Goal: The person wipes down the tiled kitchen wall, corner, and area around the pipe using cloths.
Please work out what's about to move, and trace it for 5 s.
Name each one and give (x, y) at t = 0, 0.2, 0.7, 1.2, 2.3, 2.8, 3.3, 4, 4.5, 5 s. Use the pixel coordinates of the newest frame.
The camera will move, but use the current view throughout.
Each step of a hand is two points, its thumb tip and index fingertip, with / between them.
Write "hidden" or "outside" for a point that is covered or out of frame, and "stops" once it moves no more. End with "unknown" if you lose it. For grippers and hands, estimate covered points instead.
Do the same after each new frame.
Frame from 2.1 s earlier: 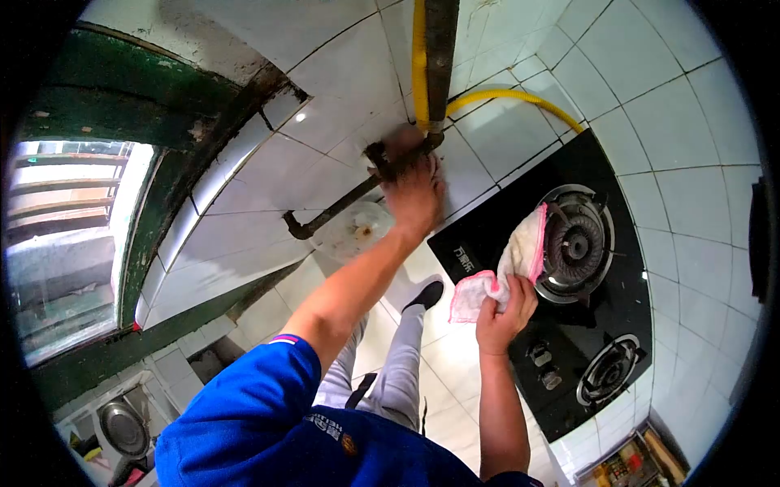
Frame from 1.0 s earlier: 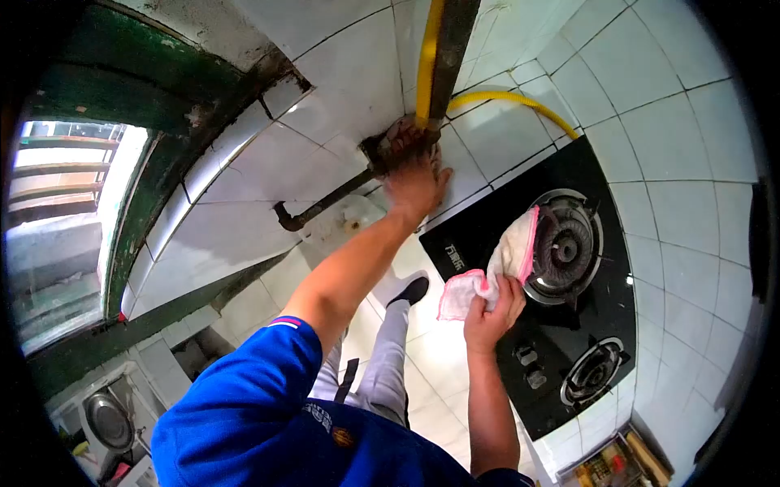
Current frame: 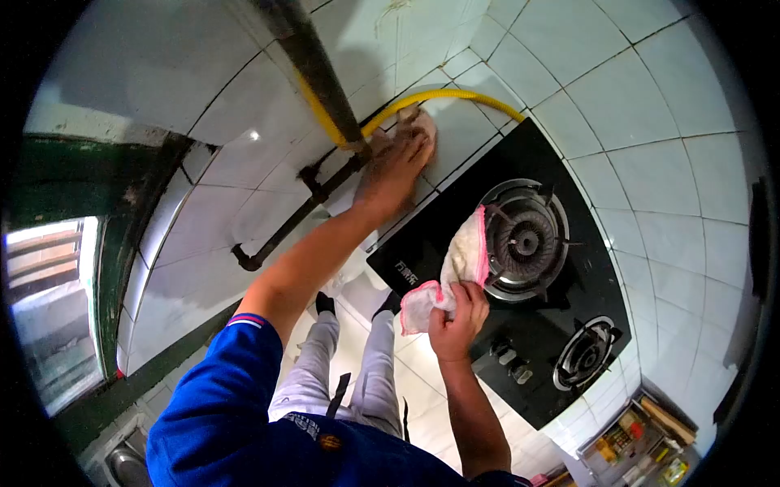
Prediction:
pale pink cleaning rag: (408, 131) (416, 133) (380, 179) (408, 147) (433, 141) (460, 120) (406, 151) (461, 135) (471, 117) (473, 115)
left hand: (412, 168)/(427, 143) (446, 141)/(459, 122) (392, 221)/(407, 206) (431, 178)/(445, 167) (464, 155)/(483, 141) (495, 138)/(513, 123) (434, 126)/(434, 111) (492, 121)/(500, 108) (510, 139)/(518, 128) (505, 135)/(519, 128)

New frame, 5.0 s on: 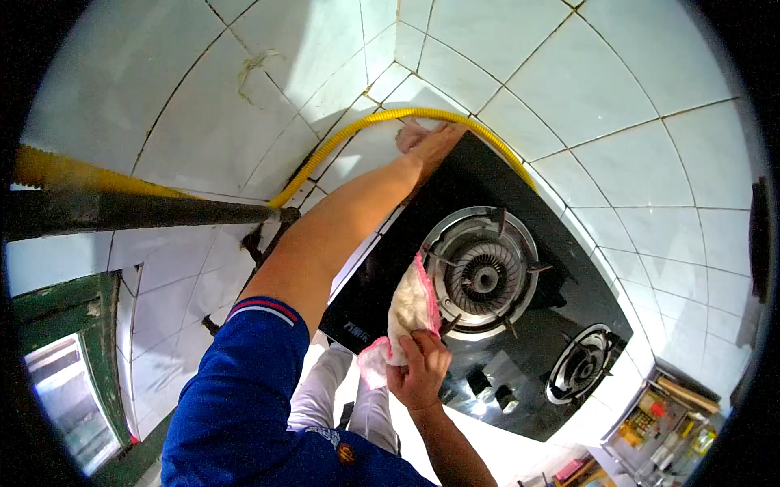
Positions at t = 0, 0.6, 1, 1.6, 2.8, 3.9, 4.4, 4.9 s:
pale pink cleaning rag: (414, 136) (413, 134) (399, 134) (393, 169) (294, 272) (343, 234) (363, 182) (397, 146)
left hand: (453, 150)/(468, 138) (468, 146)/(481, 127) (447, 127)/(458, 108) (398, 131)/(392, 110) (335, 256)/(326, 229) (391, 211)/(398, 181) (443, 192)/(459, 174) (469, 161)/(480, 145)

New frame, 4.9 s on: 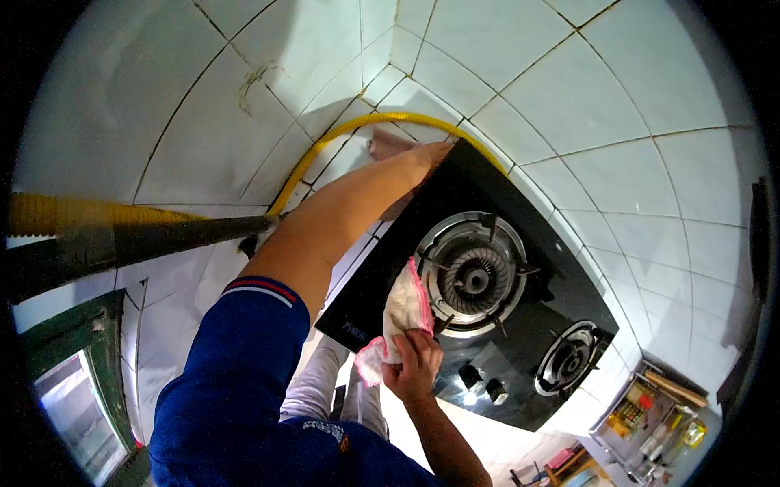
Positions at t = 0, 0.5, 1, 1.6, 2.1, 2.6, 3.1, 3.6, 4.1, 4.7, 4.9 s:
pale pink cleaning rag: (390, 149) (390, 150) (393, 148) (396, 151) (425, 152) (407, 160) (408, 157) (407, 159) (406, 157) (405, 152) (397, 168)
left hand: (460, 164)/(472, 148) (465, 160)/(467, 140) (473, 167)/(492, 145) (477, 151)/(487, 134) (437, 120)/(433, 98) (413, 117)/(406, 94) (407, 114)/(401, 91) (404, 114)/(400, 93) (405, 111)/(402, 88) (404, 108)/(401, 86) (393, 125)/(394, 105)

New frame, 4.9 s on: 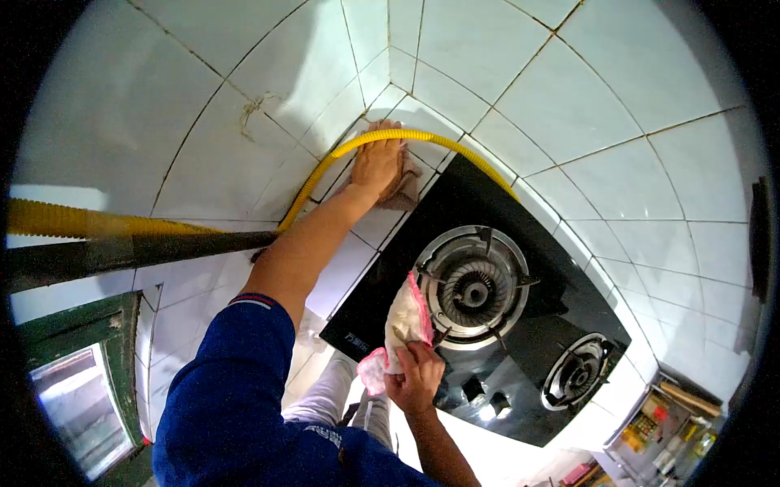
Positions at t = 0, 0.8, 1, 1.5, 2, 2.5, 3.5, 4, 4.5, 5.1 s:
pale pink cleaning rag: (401, 185) (384, 199) (380, 202) (366, 224) (345, 267) (312, 310) (346, 200) (356, 200) (346, 218) (311, 263)
left hand: (396, 143)/(396, 123) (385, 159)/(378, 136) (380, 164)/(377, 140) (360, 195)/(353, 179) (338, 242)/(327, 223) (300, 299)/(290, 281) (401, 188)/(412, 167) (407, 173)/(412, 156) (403, 192)/(408, 171) (351, 240)/(339, 211)

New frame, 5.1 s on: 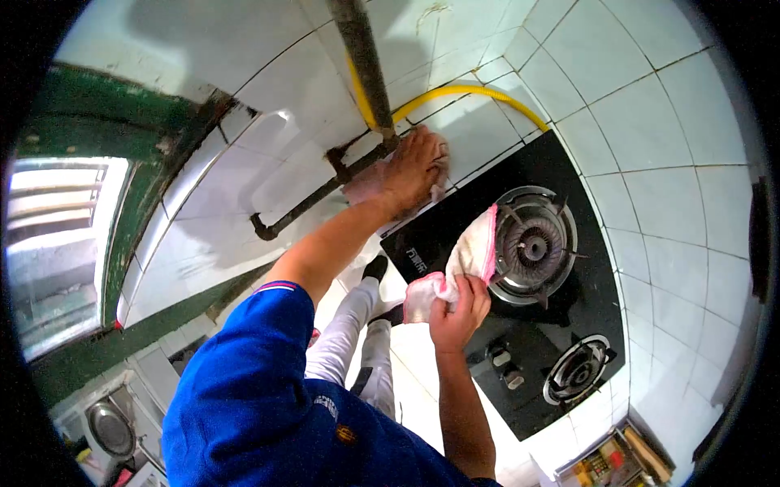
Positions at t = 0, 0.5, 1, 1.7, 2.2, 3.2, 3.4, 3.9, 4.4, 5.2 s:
pale pink cleaning rag: (388, 177) (400, 160) (380, 171) (369, 171) (368, 194) (303, 221) (283, 232) (244, 259) (278, 258) (304, 230)
left hand: (433, 168)/(434, 138) (424, 173)/(424, 140) (400, 181)/(389, 153) (383, 198)/(360, 172) (367, 212)/(348, 191) (292, 230)/(294, 210) (273, 244)/(275, 226) (230, 260)/(223, 254) (267, 257)/(265, 257) (299, 254)/(297, 220)
right hand: (445, 298)/(459, 277) (446, 298)/(458, 276) (446, 297)/(458, 276) (447, 297)/(458, 278) (446, 295)/(457, 277) (446, 295)/(458, 277) (445, 296)/(459, 277) (446, 295)/(458, 275) (446, 292)/(460, 273) (429, 294)/(453, 270)

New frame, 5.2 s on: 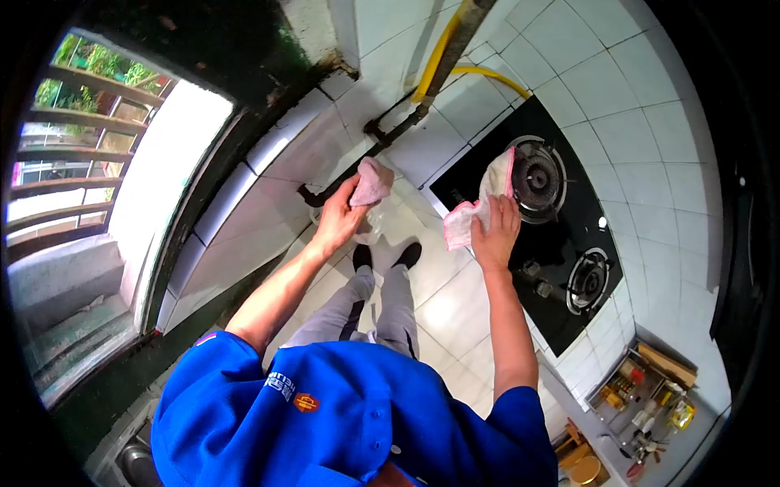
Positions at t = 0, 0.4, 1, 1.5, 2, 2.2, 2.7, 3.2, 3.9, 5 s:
pale pink cleaning rag: (373, 181) (434, 131) (434, 143) (437, 138) (423, 131) (433, 124) (413, 129) (419, 128) (412, 146) (411, 148)
left hand: (374, 201)/(363, 175) (432, 148)/(424, 123) (446, 162)/(444, 154) (452, 159)/(454, 137) (439, 147)/(425, 118) (443, 135)/(428, 107) (430, 142)/(414, 124) (437, 141)/(421, 119) (419, 156)/(401, 133) (419, 165)/(398, 138)

